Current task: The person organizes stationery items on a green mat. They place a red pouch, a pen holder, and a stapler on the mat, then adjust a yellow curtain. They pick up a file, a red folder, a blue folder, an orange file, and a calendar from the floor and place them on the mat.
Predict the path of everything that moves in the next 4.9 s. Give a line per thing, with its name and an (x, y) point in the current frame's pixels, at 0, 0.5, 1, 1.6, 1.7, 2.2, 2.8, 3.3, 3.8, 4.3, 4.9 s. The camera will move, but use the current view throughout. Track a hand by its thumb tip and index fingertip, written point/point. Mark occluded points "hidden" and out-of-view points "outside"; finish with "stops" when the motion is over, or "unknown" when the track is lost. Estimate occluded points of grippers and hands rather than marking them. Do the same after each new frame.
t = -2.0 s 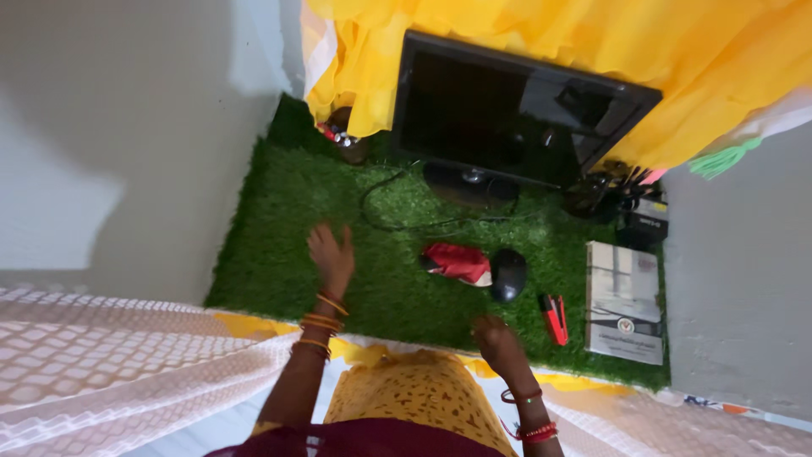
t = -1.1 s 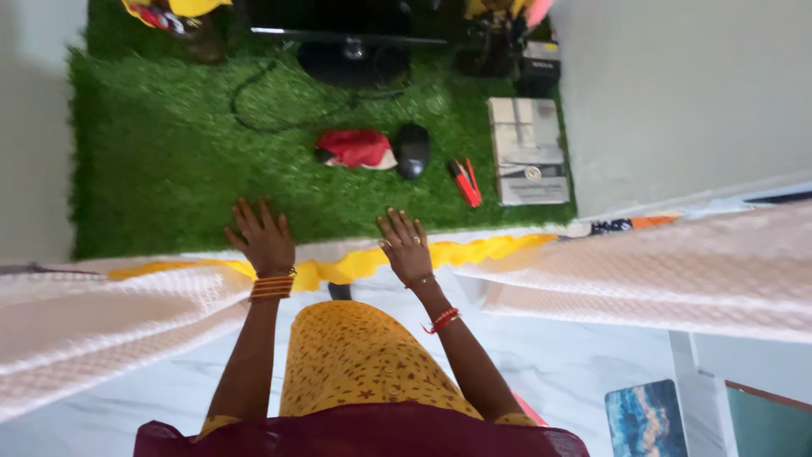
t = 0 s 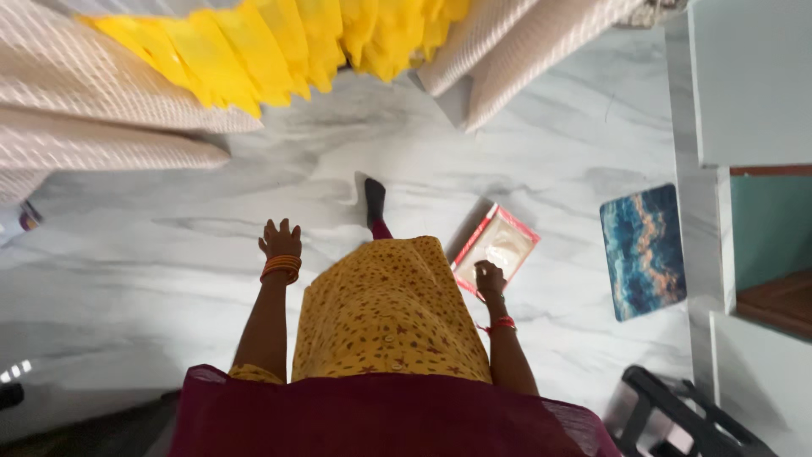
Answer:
brown file in clear plastic sleeve: (497, 251) (497, 251) (497, 251) (493, 240) (492, 238) (497, 247) (490, 254) (474, 293) (479, 326) (470, 271) (370, 114)
left hand: (300, 223)/(288, 216) (341, 282)/(328, 272) (404, 284)/(393, 274) (453, 271)/(440, 252) (456, 268)/(441, 249) (458, 268)/(445, 260) (448, 276)/(436, 271) (424, 308)/(413, 299) (416, 308)/(399, 292) (395, 266)/(375, 249) (296, 161)/(273, 144)
right hand: (475, 259)/(473, 257) (475, 320)/(473, 318) (482, 293)/(480, 291) (487, 279)/(500, 278) (490, 277)/(501, 279) (504, 284)/(504, 292) (510, 289)/(510, 290) (522, 298)/(513, 300) (518, 312)/(521, 310) (526, 249)/(533, 248) (463, 96)/(474, 91)

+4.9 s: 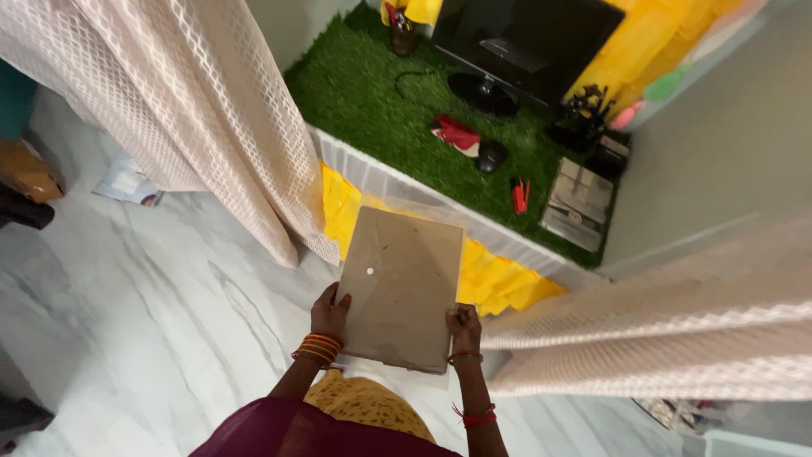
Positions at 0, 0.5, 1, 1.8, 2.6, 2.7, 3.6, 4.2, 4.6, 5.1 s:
brown file in clear plastic sleeve: (401, 288) (373, 199) (327, 108) (310, 99) stops
brown pen holder with pens: (402, 33) (402, 33) (402, 33) (402, 33) (379, 34) (380, 35) (384, 40) (380, 35) (379, 31) (359, 20)
left hand: (347, 295)/(340, 283) (317, 192)/(314, 187) (275, 90)/(265, 81) (288, 91)/(268, 68) (294, 88)/(275, 68) (294, 88)/(275, 68) (295, 83)/(277, 63) stops
right hand: (447, 309)/(454, 309) (410, 212)/(415, 210) (374, 124)/(374, 126) (342, 118)/(354, 119) (373, 28)/(386, 14) (371, 29)/(388, 13) (375, 30)/(387, 21) (375, 29)/(386, 10) (371, 23)/(380, 11) (354, 2)/outside

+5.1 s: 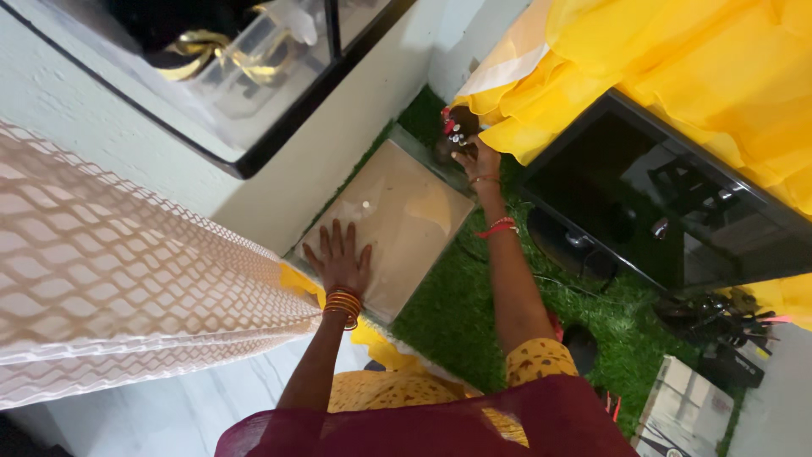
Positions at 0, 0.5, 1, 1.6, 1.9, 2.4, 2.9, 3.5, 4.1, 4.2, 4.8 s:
brown pen holder with pens: (455, 133) (453, 131) (434, 115) (431, 117) (429, 119) (429, 119) (429, 119) (429, 119) hidden hidden hidden
left hand: (367, 247)/(350, 223) (368, 242)/(352, 218) (367, 242)/(351, 219) (366, 243)/(349, 220) (369, 248)/(352, 224) (374, 252)/(356, 230) (377, 260)/(360, 238) (437, 455)/(440, 420) outside outside outside
right hand: (455, 146)/(466, 138) (443, 149)/(456, 137) (431, 119)/(442, 113) (435, 135)/(453, 113) (438, 208)/(450, 185) (424, 333)/(443, 305) (482, 408)/(489, 385) outside outside outside outside

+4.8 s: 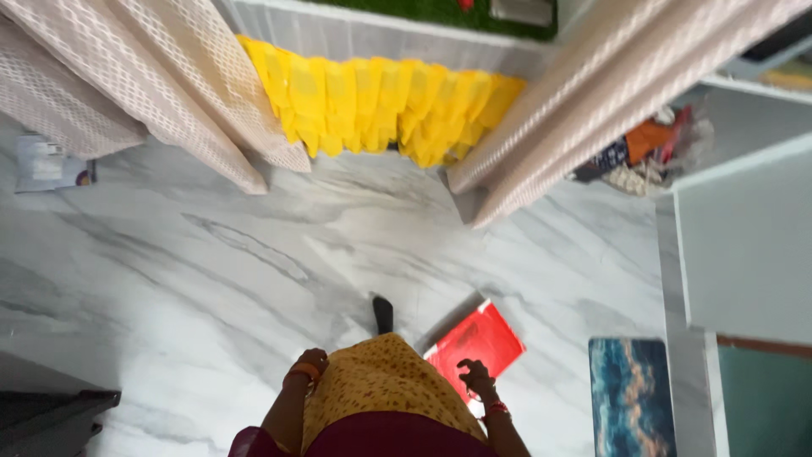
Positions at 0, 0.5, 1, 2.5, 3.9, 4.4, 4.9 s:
red folder: (475, 352) (475, 352) (475, 352) (484, 358) (502, 453) (479, 390) (454, 329)
left hand: (333, 354)/(329, 353) (390, 414)/(384, 414) (445, 433)/(439, 431) (443, 385)/(433, 373) (443, 451)/(442, 454) (418, 391)/(417, 392) (398, 346)/(395, 345)
right hand: (455, 370)/(454, 356) (515, 447)/(511, 431) (515, 440)/(514, 429) (493, 408)/(501, 415) (539, 443)/(535, 431) (533, 390)/(526, 368) (500, 324)/(500, 307)

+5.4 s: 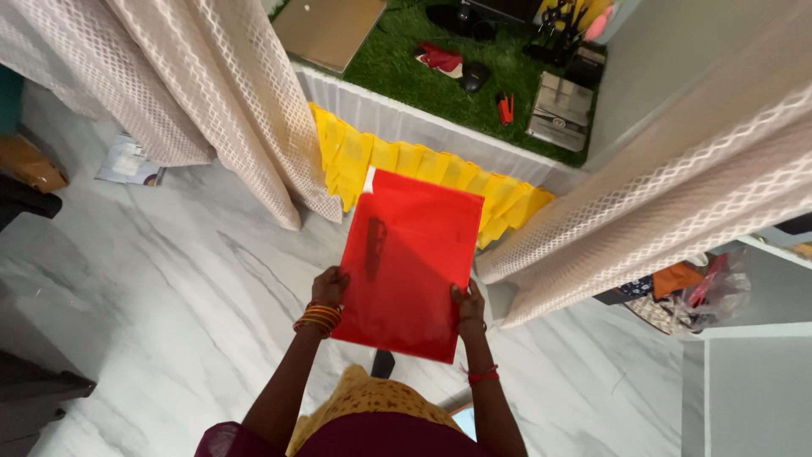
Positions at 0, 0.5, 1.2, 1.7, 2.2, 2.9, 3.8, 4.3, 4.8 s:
red folder: (409, 264) (390, 202) (378, 130) (347, 55) (316, 2) (312, 2) outside stops
left hand: (350, 273)/(346, 269) (327, 217)/(325, 213) (308, 163)/(313, 145) (282, 102)/(289, 86) (261, 57)/(253, 42) (251, 52)/(251, 57) (252, 65)/(239, 60) (308, 150)/(297, 142) (352, 221)/(344, 210)
right hand: (452, 283)/(459, 272) (431, 236)/(441, 226) (426, 175)/(433, 172) (405, 101)/(412, 97) (368, 35)/(373, 37) (354, 39)/(359, 41) (353, 66)/(353, 65) (343, 161)/(344, 157) (363, 222)/(364, 216)

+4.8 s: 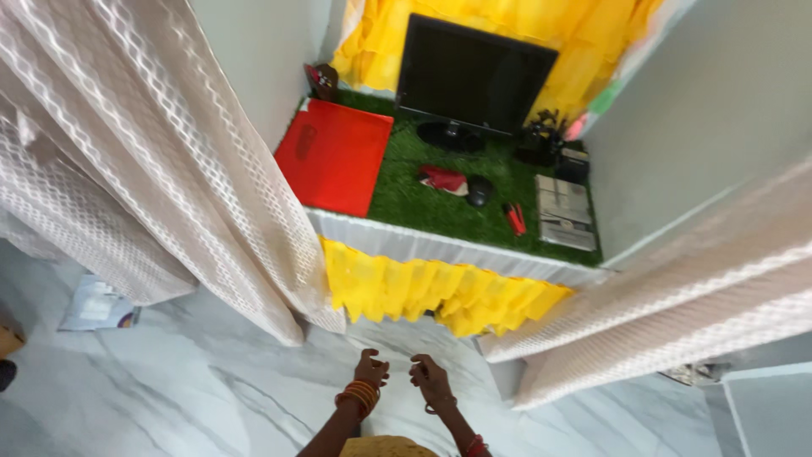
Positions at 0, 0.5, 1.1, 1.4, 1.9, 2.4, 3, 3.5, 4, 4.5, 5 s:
left hand: (392, 358)/(379, 345) (460, 437)/(442, 423) outside outside outside outside outside outside outside outside outside
right hand: (410, 362)/(409, 354) outside outside outside outside outside outside outside outside outside outside

